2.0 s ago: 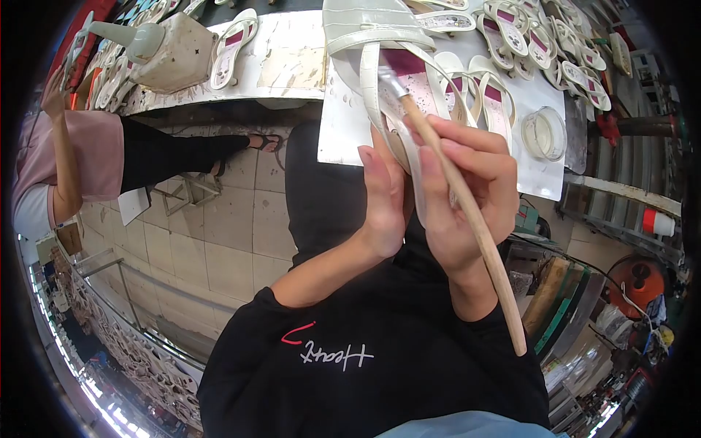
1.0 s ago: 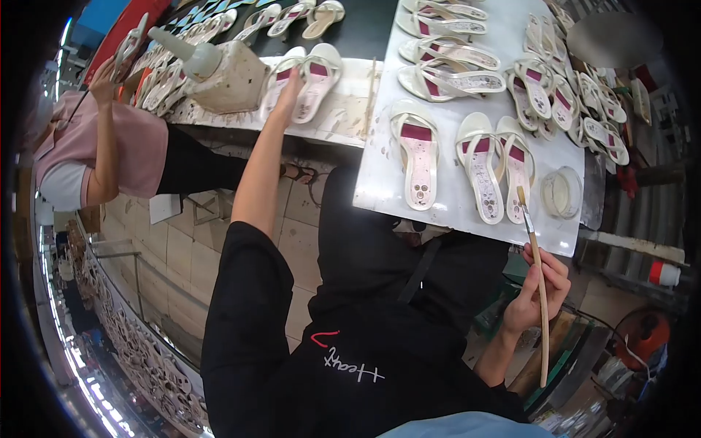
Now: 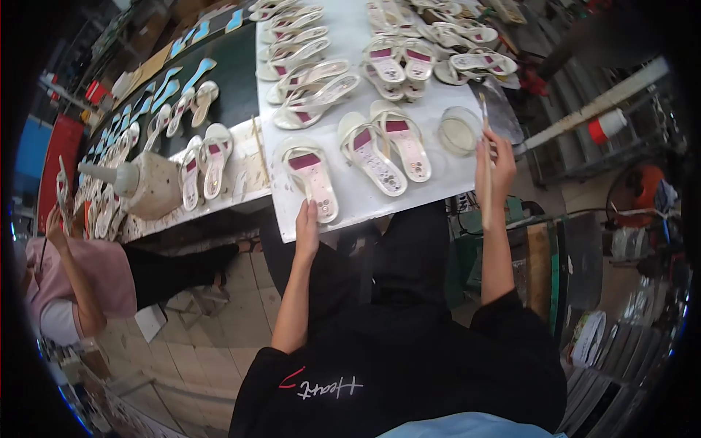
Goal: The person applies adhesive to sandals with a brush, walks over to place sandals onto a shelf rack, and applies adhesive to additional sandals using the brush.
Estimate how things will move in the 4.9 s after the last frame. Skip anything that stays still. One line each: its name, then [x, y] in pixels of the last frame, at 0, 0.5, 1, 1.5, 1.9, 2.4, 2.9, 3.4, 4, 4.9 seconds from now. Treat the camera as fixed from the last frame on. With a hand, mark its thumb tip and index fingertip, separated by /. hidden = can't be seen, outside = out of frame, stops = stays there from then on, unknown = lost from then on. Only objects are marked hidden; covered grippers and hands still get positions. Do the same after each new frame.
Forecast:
wooden-handled glue brush: [486, 162] [466, 131] stops
white sandal with pink insole: [216, 160] [216, 160] [216, 160] [216, 160] [216, 160] [216, 160] [216, 160] [216, 160] [216, 160] [223, 111]
white sandal with lavender insole: [192, 172] [192, 172] [192, 172] [192, 172] [192, 172] [192, 172] [192, 172] [192, 172] [189, 173] [197, 106]
left hand: [313, 201]/[320, 198] [314, 206]/[320, 202] [303, 198]/[316, 201] [295, 189]/[306, 197] [294, 188]/[305, 196] [290, 186]/[305, 198] [289, 181]/[302, 193] [286, 185]/[295, 193] [194, 186]/[189, 185] [205, 110]/[204, 114]
right hand: [485, 143]/[488, 133] [472, 128]/[468, 114] [478, 128]/[470, 111] [454, 161]/[456, 158] [369, 249]/[375, 246] [382, 181]/[385, 162] [375, 184]/[371, 154] stops

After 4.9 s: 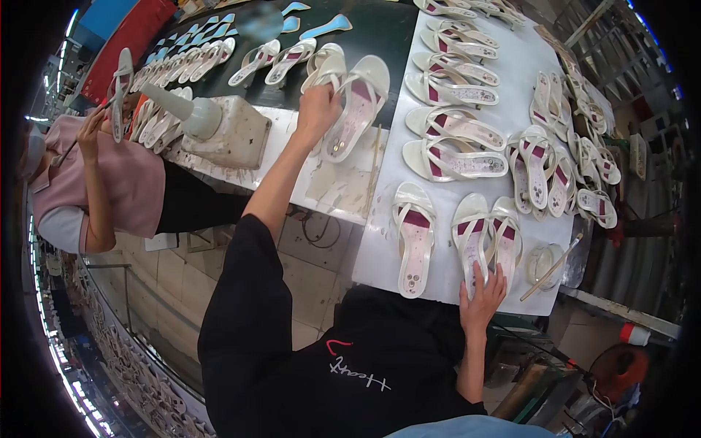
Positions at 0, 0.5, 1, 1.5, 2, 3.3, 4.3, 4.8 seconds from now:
white sandal with pink insole: [357, 107] [388, 68] [383, 72] stops
white sandal with lavender insole: [324, 74] [353, 62] hidden hidden hidden [356, 67] stops
white sandal with pink insole: [414, 239] [414, 239] [414, 239] [421, 239] [423, 249] [395, 234] [405, 235] [402, 236]
white sandal with lavender insole: [472, 241] [472, 241] [472, 241] [458, 244] [458, 244] [458, 237] stops
left hand: [338, 97]/[334, 98] [371, 58]/[370, 57] [386, 234]/[388, 248] [425, 261]/[425, 248] [381, 249]/[432, 264] [399, 260]/[396, 251] [402, 246]/[401, 245] [324, 329]/[320, 336]
right hand: [468, 285]/[480, 264] [466, 285]/[479, 262] [467, 283]/[480, 262] [444, 290]/[468, 266] [455, 301]/[465, 285] [468, 297]/[472, 288] [454, 326]/[456, 317] [386, 281]/[409, 279]

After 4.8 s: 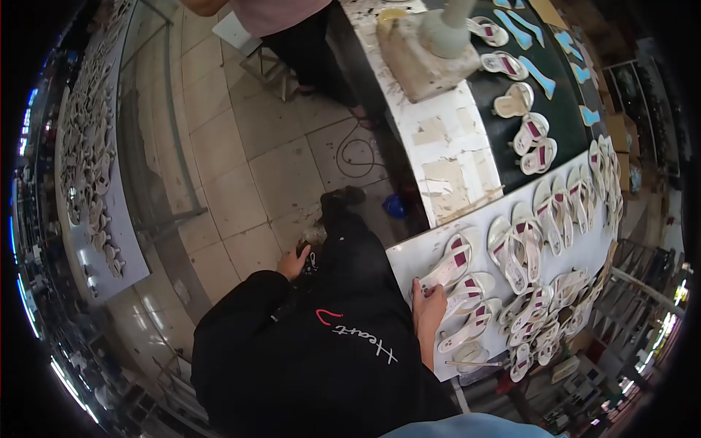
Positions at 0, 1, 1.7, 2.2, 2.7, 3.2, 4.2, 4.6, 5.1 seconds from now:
white sandal with pink insole: [449, 264] [395, 197] [247, 141] [188, 153] [192, 269] [180, 329] outside outside outside
left hand: [311, 250]/[297, 249] [297, 258]/[289, 259] [264, 232]/[266, 233] [233, 258]/[244, 258] [244, 296]/[246, 289] [246, 363]/[250, 358] outside outside outside
right hand: [419, 284]/[431, 296] [407, 249]/[421, 250] [252, 146]/[262, 148] [184, 159]/[189, 146] [186, 266]/[183, 258] [177, 327]/[173, 322] outside outside outside

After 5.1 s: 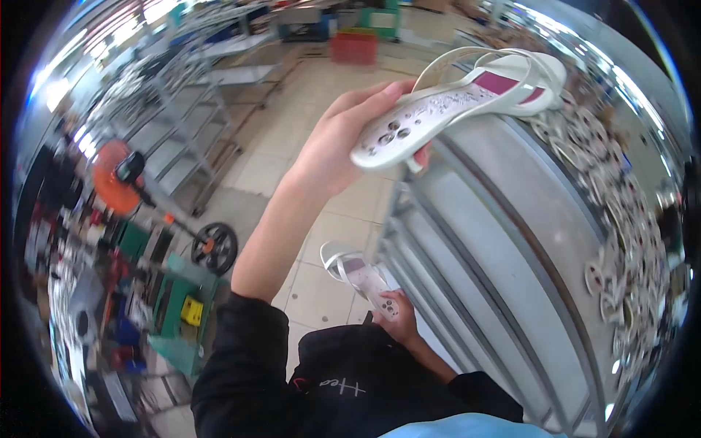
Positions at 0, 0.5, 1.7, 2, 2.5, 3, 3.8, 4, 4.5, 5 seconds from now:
white sandal with pink insole: [361, 279] [222, 337] outside outside hidden hidden hidden hidden [74, 356] [74, 354]
white sandal with lavender insole: [460, 107] [93, 316] outside hidden hidden hidden hidden hidden [74, 365] [73, 364]
left hand: [395, 83]/[422, 91] [92, 349]/[100, 322] outside unknown
right hand: [378, 311]/[386, 295] [207, 348]/[204, 337] outside unknown

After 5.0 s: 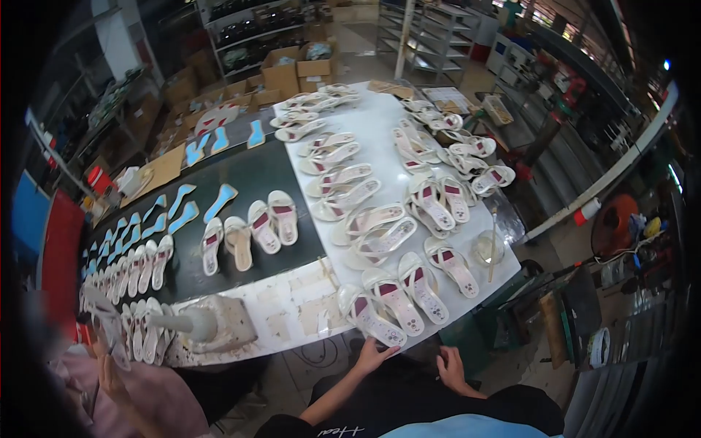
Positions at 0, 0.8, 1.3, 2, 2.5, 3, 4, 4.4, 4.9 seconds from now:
wooden-handled glue brush: [492, 250] [492, 250] [492, 250] [492, 250] [492, 250] [492, 250] [492, 250] [492, 247] [539, 225]
left hand: [399, 347]/[388, 336] [399, 349]/[391, 336] [399, 347]/[389, 334] [356, 326]/[371, 330] [358, 337]/[375, 337] [361, 385]/[369, 385] [388, 411]/[385, 407] [349, 348]/[354, 347] [371, 326]/[377, 315]
right hand: [440, 361]/[444, 348] outside [458, 370]/[459, 362] [450, 311]/[447, 309] [463, 327]/[459, 326] [497, 368]/[493, 367] [492, 339]/[497, 339] [500, 244]/[498, 240] [524, 230]/[524, 228]

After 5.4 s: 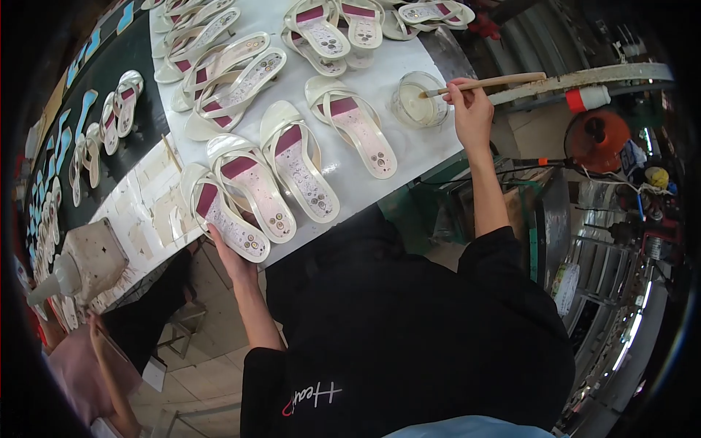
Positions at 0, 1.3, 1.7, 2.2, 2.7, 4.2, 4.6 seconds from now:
wooden-handled glue brush: [482, 83] [485, 114] [483, 133] [485, 124] [471, 108] [324, 287] [326, 290]
white sandal with lavender insole: [225, 214] [225, 214] [225, 214] [224, 217] [190, 216] [161, 245] [157, 253]
left hand: [210, 225]/[230, 205] [211, 225]/[234, 208] [211, 226]/[232, 208] [208, 228]/[232, 209] [161, 261]/[197, 211] [140, 331]/[154, 232] [137, 334]/[151, 244]
right hand: [453, 86]/[453, 83] [451, 108]/[451, 107] [450, 121]/[452, 117] [465, 112]/[459, 114] [473, 109]/[460, 106] [272, 313]/[277, 322] [270, 314]/[277, 319]

